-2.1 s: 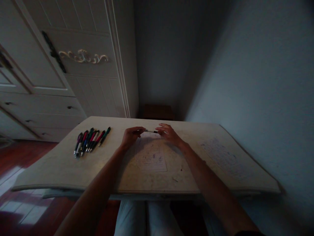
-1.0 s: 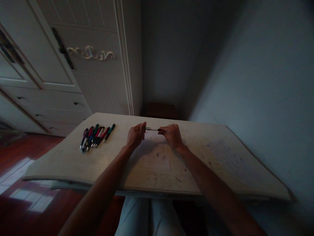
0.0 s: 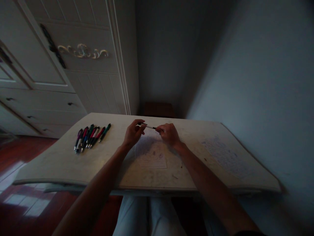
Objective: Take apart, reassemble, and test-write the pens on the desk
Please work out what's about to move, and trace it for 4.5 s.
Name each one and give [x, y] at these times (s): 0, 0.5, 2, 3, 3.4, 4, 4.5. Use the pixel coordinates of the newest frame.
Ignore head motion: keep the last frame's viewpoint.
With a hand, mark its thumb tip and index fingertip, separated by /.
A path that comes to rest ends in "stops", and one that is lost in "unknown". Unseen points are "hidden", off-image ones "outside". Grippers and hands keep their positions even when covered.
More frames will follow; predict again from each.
black pen grip section: [156, 128] [157, 131] [159, 129] [159, 129] [159, 130] [160, 129] [163, 128]
left hand: [146, 125]/[144, 122] [146, 125]/[142, 138] [146, 126]/[145, 130] [149, 131]/[146, 128] [145, 125]/[144, 136] [146, 126]/[143, 136] [147, 129]/[144, 129]

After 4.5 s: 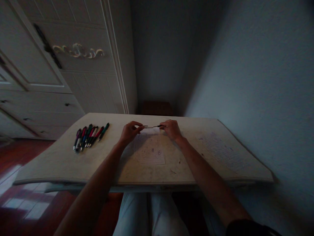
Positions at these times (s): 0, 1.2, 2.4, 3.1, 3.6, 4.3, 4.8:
light pen barrel: [141, 127] [139, 129] [143, 132] stops
black pen grip section: [161, 126] [165, 128] [168, 121] [166, 127] [165, 131] stops
thin ink refill: [153, 127] [158, 132] [153, 130] [153, 132] [153, 132] stops
left hand: [145, 127]/[142, 127] [141, 129]/[142, 128] [145, 133]/[145, 134] [145, 134]/[145, 135] [145, 132]/[145, 133] stops
right hand: [159, 127]/[158, 128] [164, 130]/[162, 129] [168, 122]/[166, 119] [168, 127]/[168, 127] [164, 121]/[163, 123] [160, 122]/[163, 129] [160, 130]/[159, 130]

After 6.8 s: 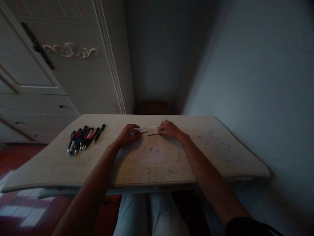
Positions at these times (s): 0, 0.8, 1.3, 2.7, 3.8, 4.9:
thin ink refill: [155, 134] [155, 136] [155, 136] [155, 136] [159, 127] [153, 125]
left hand: [141, 135]/[141, 135] [124, 129]/[128, 130] [129, 130]/[132, 133] [139, 136]/[140, 136] [140, 137]/[142, 138] [139, 126]/[138, 131]
right hand: [159, 133]/[158, 134] [172, 112]/[173, 125] [168, 115]/[171, 127] [161, 135]/[159, 135] [163, 131]/[162, 130] [159, 126]/[156, 127]

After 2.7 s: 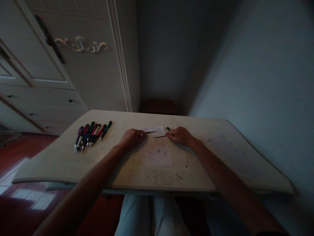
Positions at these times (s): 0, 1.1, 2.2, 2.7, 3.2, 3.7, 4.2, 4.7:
light pen barrel: [149, 132] [150, 133] [150, 134] [150, 134] [150, 134] [150, 134] [150, 133] [146, 125]
thin ink refill: [162, 136] [167, 128] [162, 125] [160, 126] [160, 126] [160, 126] [164, 123] [166, 123]
left hand: [145, 135]/[146, 135] [147, 137]/[149, 137] [148, 126]/[146, 130] [148, 126]/[147, 131] [148, 126]/[147, 131] [150, 127]/[150, 130] [146, 134]/[146, 131] [143, 128]/[141, 126]
right hand: [168, 136]/[166, 136] [171, 132]/[170, 131] [168, 127]/[165, 127] [169, 126]/[166, 127] [168, 127]/[166, 127] [168, 126]/[167, 125] [170, 125]/[169, 122] [172, 124]/[172, 119]

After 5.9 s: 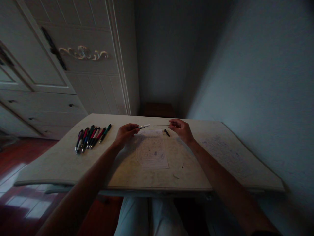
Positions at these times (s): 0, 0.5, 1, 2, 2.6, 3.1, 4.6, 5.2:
light pen barrel: [142, 127] [144, 128] [145, 130] [148, 136] [148, 134] [145, 134] [141, 134] [141, 134]
thin ink refill: [163, 125] [163, 126] [161, 128] [158, 131] [158, 130] [158, 128] [155, 133] [155, 133]
left hand: [141, 129]/[139, 127] [142, 131]/[140, 128] [143, 131]/[141, 129] [147, 138]/[148, 135] [147, 137]/[147, 135] [146, 136]/[145, 134] [142, 134]/[143, 133] [142, 134]/[143, 134]
right hand: [169, 126]/[169, 122] [169, 127]/[168, 122] [167, 128]/[167, 123] [163, 130]/[164, 127] [161, 132]/[162, 126] [167, 135]/[168, 134] [167, 136]/[165, 138] [165, 131]/[165, 133]

